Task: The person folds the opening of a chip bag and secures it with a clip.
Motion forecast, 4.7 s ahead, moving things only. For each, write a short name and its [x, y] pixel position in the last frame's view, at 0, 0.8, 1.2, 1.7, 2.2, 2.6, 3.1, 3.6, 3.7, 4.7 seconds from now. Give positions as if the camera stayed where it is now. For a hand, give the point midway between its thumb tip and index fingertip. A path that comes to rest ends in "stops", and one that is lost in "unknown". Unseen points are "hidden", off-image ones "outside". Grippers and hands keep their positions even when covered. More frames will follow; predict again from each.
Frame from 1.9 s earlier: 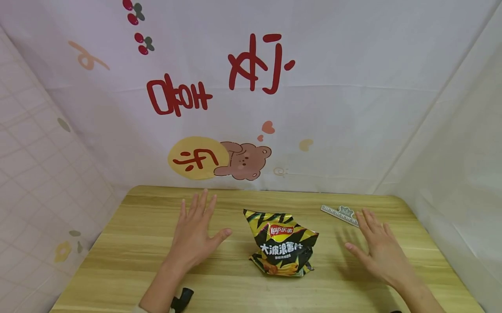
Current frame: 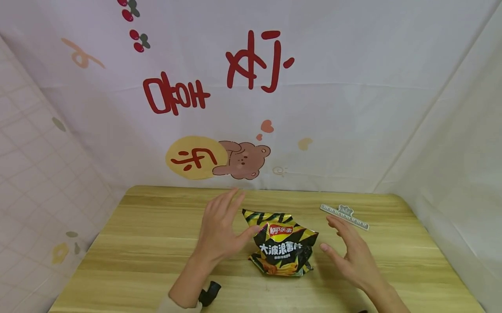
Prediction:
left hand: [254, 210] [272, 212] [280, 212] [290, 217] [290, 215] [288, 215] [280, 216] [280, 219] [280, 220] [288, 224]
right hand: [325, 232] [315, 233] [311, 231] [309, 233] [309, 234] [311, 236] [311, 239] stops

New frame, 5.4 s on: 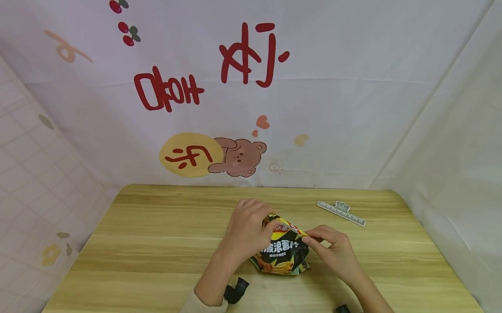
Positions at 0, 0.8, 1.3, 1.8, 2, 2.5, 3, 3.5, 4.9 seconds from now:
right hand: [304, 240] [305, 243] [305, 244] [310, 237] [321, 225] [333, 208] [335, 205] [342, 212] [340, 223]

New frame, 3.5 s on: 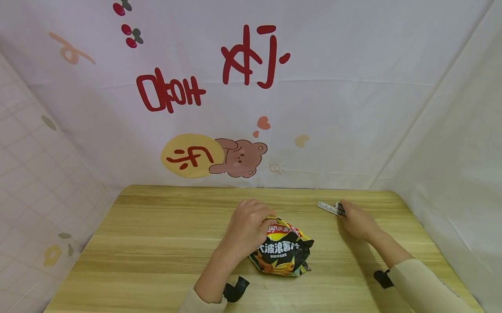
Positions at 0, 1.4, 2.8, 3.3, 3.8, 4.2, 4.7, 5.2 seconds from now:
long white bag clip: [341, 211] [341, 217] [342, 228] [335, 242] [332, 245] [325, 243] [316, 238] [308, 234]
right hand: [343, 212] [340, 223] [351, 237] [345, 249] [339, 250] [331, 246] [323, 242] [316, 238]

